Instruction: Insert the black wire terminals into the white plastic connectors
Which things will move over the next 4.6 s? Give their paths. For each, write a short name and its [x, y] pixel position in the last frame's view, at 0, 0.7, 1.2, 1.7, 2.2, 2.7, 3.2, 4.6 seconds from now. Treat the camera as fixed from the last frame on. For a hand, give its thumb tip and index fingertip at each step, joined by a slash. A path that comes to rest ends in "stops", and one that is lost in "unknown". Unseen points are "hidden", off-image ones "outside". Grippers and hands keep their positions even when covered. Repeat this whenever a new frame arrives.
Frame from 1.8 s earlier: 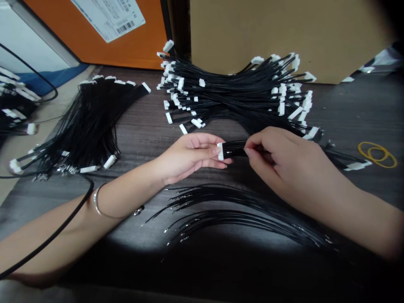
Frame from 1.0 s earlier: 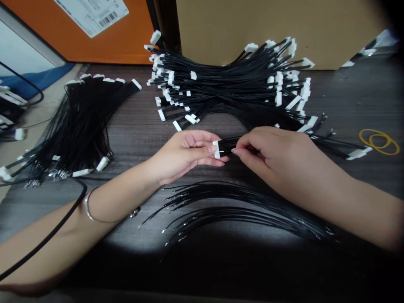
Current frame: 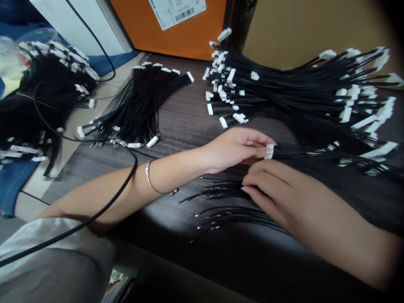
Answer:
black wire harness with white connectors: [328, 157] [328, 158] [345, 159] [333, 152] [287, 153] stops
few black wires with metal terminals: hidden hidden [293, 195] [306, 180] [318, 167] [310, 168] [313, 165] [307, 169]
right hand: [249, 190]/[242, 193] [239, 188]/[238, 191] [249, 185]/[247, 189] unknown

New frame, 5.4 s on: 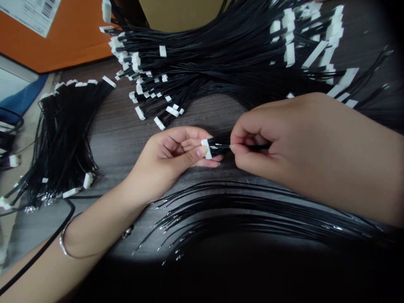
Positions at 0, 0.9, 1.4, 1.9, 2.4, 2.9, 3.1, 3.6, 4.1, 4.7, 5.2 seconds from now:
black wire harness with white connectors: [223, 143] [223, 145] [220, 147] [218, 148] [219, 150] [217, 151] [216, 151] [215, 155] [224, 137] [259, 140] [216, 136]
few black wires with metal terminals: [259, 148] [258, 148] [254, 151] [254, 146] [252, 147] [247, 150] [244, 152] [242, 154] hidden hidden hidden
black wire with metal terminals: hidden hidden hidden hidden hidden hidden hidden hidden hidden [197, 200] [251, 133]
left hand: [211, 149]/[219, 141] [213, 153]/[218, 144] [214, 154]/[220, 145] [214, 154]/[219, 146] [216, 155]/[219, 147] [218, 157]/[219, 147] [218, 157]/[220, 148] [220, 157]/[221, 151] [206, 142]/[208, 136] [198, 127]/[197, 129] [202, 144]/[204, 135]
right hand: [238, 147]/[248, 159] [235, 155]/[242, 164] [230, 155]/[240, 165] [230, 151]/[235, 165] [229, 153]/[234, 166] [227, 153]/[234, 166] [223, 153]/[227, 165] [223, 151]/[227, 168] [213, 186]/[214, 181] [177, 199]/[183, 203] [231, 136]/[227, 140]

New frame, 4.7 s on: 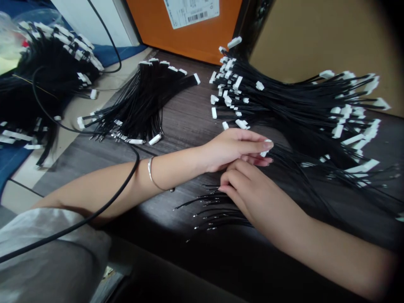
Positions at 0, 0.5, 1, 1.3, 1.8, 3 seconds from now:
black wire harness with white connectors: [322, 170] [286, 156] [283, 160] [301, 168] hidden [250, 81]
black wire with metal terminals: [243, 192] [314, 165] [309, 167] hidden hidden hidden
left hand: [272, 144]/[270, 145] [274, 156]/[274, 151] [277, 161]/[276, 155] [285, 166]/[278, 161] unknown
right hand: [226, 184]/[226, 190] [297, 160]/[292, 162] [287, 161]/[301, 160] [276, 171]/[286, 157] unknown

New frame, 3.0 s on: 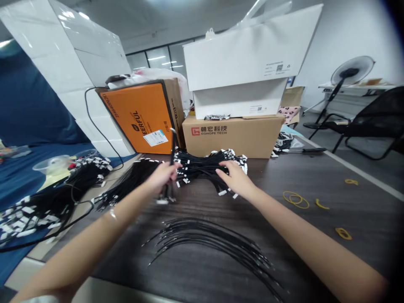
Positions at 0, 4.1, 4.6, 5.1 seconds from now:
black wire harness with white connectors: hidden [243, 197] [231, 196] [227, 188]
left hand: [181, 166]/[182, 170] [205, 191]/[206, 189] [199, 186]/[200, 181] [204, 192]/[203, 189]
right hand: [217, 168]/[218, 164] [192, 221]/[189, 207] [212, 194]/[217, 190] [219, 196]/[220, 192]

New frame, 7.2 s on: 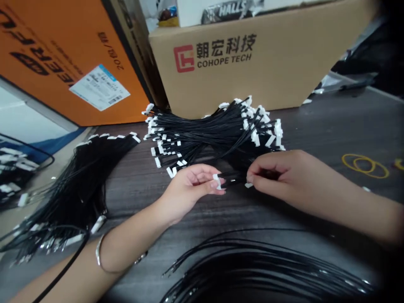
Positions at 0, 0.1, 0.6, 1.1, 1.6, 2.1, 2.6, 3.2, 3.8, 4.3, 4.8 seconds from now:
black wire harness with white connectors: [243, 176] [245, 176] [244, 181] [243, 179] [241, 179] [240, 182] [307, 178] [306, 178] [306, 177] [305, 177] [303, 182]
few black wires with metal terminals: [271, 176] [273, 176] [270, 177] [270, 174] [268, 174] [267, 178] [262, 186] [262, 185] [261, 184] [260, 185] [255, 186]
left hand: [223, 184]/[221, 176] [224, 184]/[222, 175] [224, 184]/[224, 175] [224, 183]/[223, 173] [221, 182]/[222, 172] [226, 187]/[225, 178] [228, 193]/[229, 183] stops
right hand: [252, 180]/[251, 190] [252, 179]/[253, 190] [251, 180]/[254, 192] [251, 178]/[252, 188] [252, 179]/[252, 188] [249, 181]/[248, 190] [244, 187]/[245, 198] [243, 189]/[246, 201] [244, 189]/[244, 200] [242, 189]/[244, 202] [238, 190]/[237, 195]

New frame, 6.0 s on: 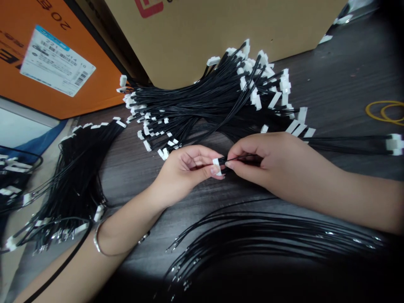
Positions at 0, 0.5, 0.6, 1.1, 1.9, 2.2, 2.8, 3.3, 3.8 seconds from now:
black wire harness with white connectors: [312, 145] [275, 165] [271, 164] [275, 163] [312, 140] [314, 140] [313, 141] [311, 141] [311, 143]
few black wires with metal terminals: hidden hidden hidden [241, 203] [259, 161] [259, 162] stops
left hand: [224, 171]/[223, 161] [219, 165]/[217, 157] [219, 164]/[217, 157] [220, 165]/[217, 156] [221, 168]/[220, 159] [220, 168]/[222, 157] [220, 170]/[222, 159] stops

